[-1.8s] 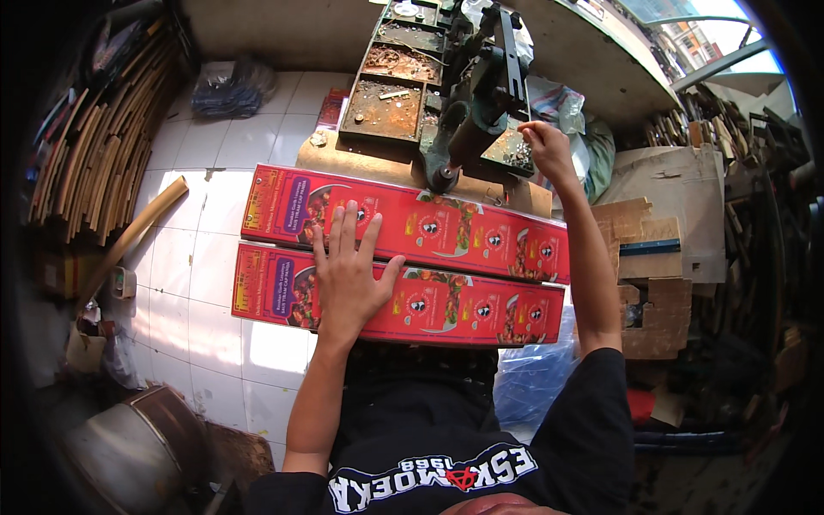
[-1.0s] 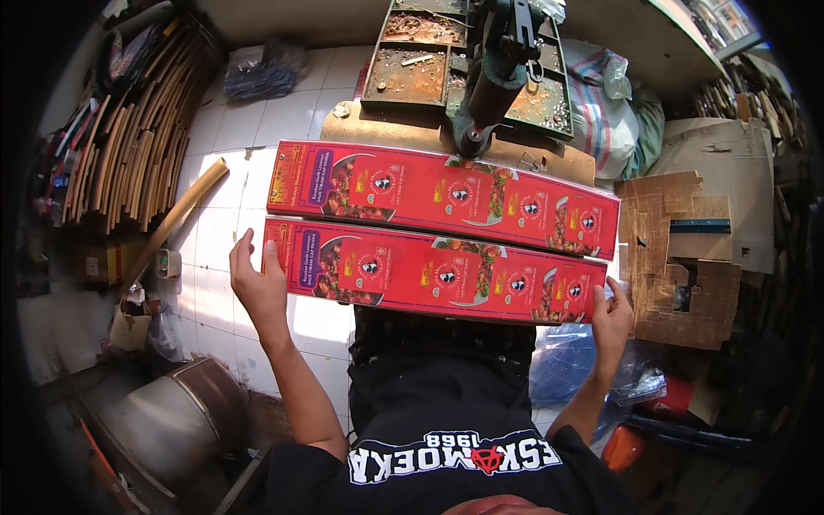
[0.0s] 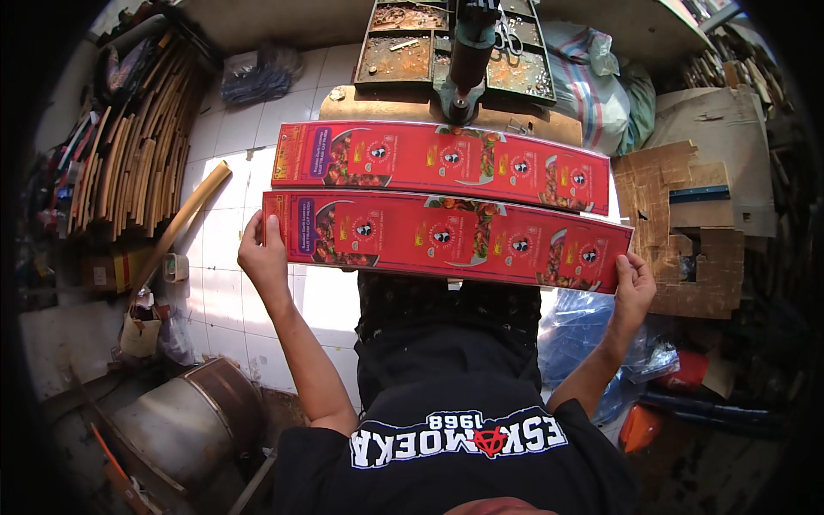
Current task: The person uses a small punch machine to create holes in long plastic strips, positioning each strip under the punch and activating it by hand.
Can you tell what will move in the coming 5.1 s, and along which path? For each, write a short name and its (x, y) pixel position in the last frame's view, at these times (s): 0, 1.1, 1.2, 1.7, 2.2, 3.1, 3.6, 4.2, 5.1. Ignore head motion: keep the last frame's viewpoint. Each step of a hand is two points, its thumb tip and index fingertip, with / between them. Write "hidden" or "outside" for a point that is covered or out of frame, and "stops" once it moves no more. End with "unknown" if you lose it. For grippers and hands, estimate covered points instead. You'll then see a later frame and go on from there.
red printed plastic strip with grey back: (445, 237) (421, 237) (424, 234) (502, 231) (501, 209) (500, 203) (499, 204) (503, 210) (507, 216)
left hand: (269, 215)/(260, 211) (268, 219)/(245, 182) (308, 203)/(284, 162) (438, 154)/(430, 126) (435, 144)/(432, 131) (434, 144)/(431, 129) (432, 142)/(420, 119) stops
right hand: (621, 254)/(622, 251) (674, 277)/(660, 279) (660, 265)/(645, 267) (560, 269)/(556, 293) (561, 252)/(564, 278) (561, 247)/(564, 275) (562, 246)/(564, 275) (561, 242)/(559, 271) (565, 247)/(557, 269)

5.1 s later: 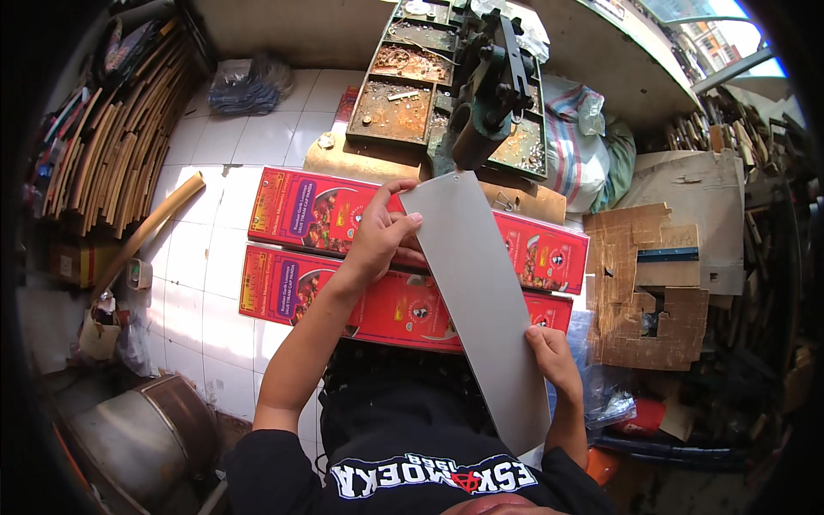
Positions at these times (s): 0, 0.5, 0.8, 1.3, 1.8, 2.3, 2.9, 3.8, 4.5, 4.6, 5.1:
red printed plastic strip with grey back: (483, 296) (457, 305) (426, 318) (420, 315) (421, 312) (421, 313) (467, 301) (495, 285) stops
left hand: (419, 216)/(412, 186) (410, 218)/(418, 191) (396, 215)/(414, 192) (392, 214)/(413, 190) (392, 212)/(414, 190) (393, 220)/(414, 190) (406, 215)/(408, 193) (441, 205)/(430, 175) (446, 209)/(434, 174) stops
right hand: (535, 323)/(524, 340) (555, 277)/(544, 268) (511, 224)/(502, 220) (467, 175)/(469, 179) (462, 173)/(463, 175) (458, 178)/(460, 166) (510, 394)/(496, 330) (523, 321)/(538, 285) (528, 319)/(540, 286) stops

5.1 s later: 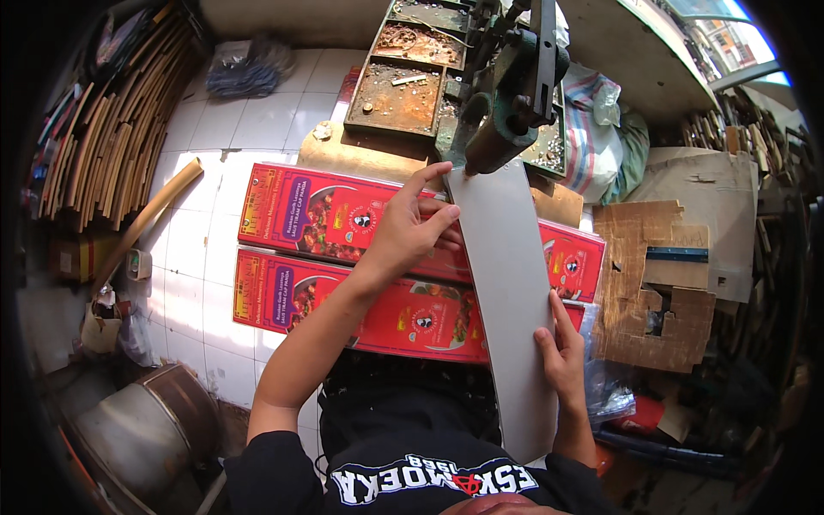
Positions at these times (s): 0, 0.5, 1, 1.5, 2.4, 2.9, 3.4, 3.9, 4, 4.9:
red printed plastic strip with grey back: (509, 294) (510, 295) (512, 295) (511, 298) (538, 311) (572, 297) (536, 274) (512, 260) (514, 262) (417, 227)
left hand: (456, 211)/(447, 168) (457, 210)/(449, 168) (457, 210)/(449, 169) (459, 211)/(449, 169) outside unknown
right hand: (540, 330)/(553, 293) (542, 327)/(556, 290) (542, 330)/(554, 292) (538, 337)/(550, 303) (572, 420)/(513, 362) (569, 429)/(538, 358) (552, 359)/(583, 316) (554, 334)/(569, 301) (557, 337)/(572, 304) (428, 291)/(418, 223)

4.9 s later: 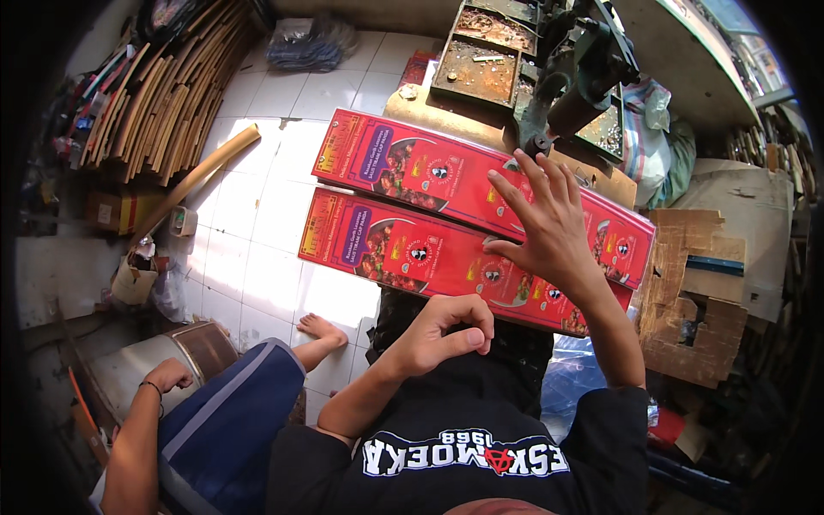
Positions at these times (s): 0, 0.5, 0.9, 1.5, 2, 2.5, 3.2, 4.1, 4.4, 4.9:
red printed plastic strip with grey back: (487, 191) (497, 196) (497, 196) (495, 197) (495, 197) (495, 197) (508, 198) stops
left hand: (481, 337)/(483, 336) (355, 205)/(330, 172) (348, 194)/(323, 161) (346, 191)/(321, 163) (334, 193)/(302, 167) (308, 206)/(317, 214) (372, 204)/(353, 177) (414, 220)/(403, 190) (417, 218)/(405, 189) (421, 217)/(409, 187)
right hand: (496, 246)/(497, 177) (598, 288)/(643, 249) (612, 280)/(644, 253) (613, 277)/(643, 254) (617, 283)/(647, 265) (624, 303)/(610, 301) (646, 259)/(652, 248) (599, 136)/(602, 135) (557, 141)/(556, 148) (542, 141)/(537, 147)

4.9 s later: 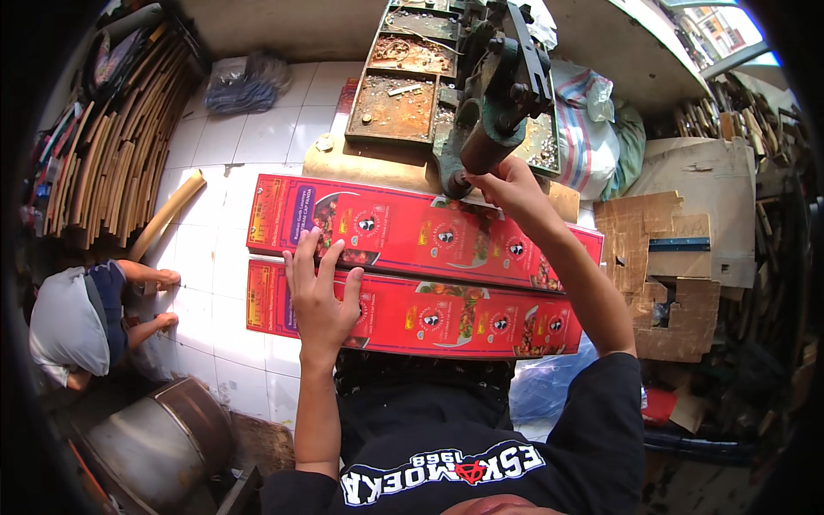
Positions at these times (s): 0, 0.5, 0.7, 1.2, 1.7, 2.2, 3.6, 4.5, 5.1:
right hand: (467, 171)/(464, 178) (472, 173)/(472, 167) (470, 172)/(472, 168) (526, 153)/(526, 148) (539, 153)/(541, 152) (539, 152)/(540, 150) (547, 137)/(547, 145) (591, 315)/(596, 310) (584, 320)/(588, 316)

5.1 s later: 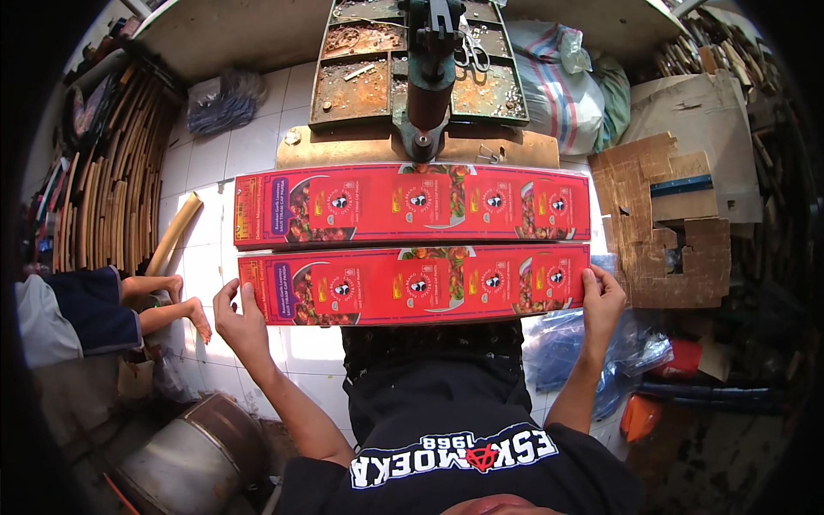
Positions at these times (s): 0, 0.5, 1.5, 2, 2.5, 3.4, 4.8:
red printed plastic strip with grey back: (413, 285) (423, 309) (400, 329) (438, 313) (583, 260) (475, 241) (472, 235)
left hand: (243, 285)/(235, 282) (237, 297)/(230, 289) (251, 293)/(228, 274) (347, 262)/(324, 218) (315, 264)/(364, 207) (388, 190)/(375, 168) (385, 190)/(376, 167)
right hand: (588, 270)/(592, 267) (610, 274)/(600, 286) (644, 280)/(626, 290) (527, 330)/(525, 346) (562, 327)/(557, 336) (554, 271)/(561, 298) (554, 269)/(563, 298)

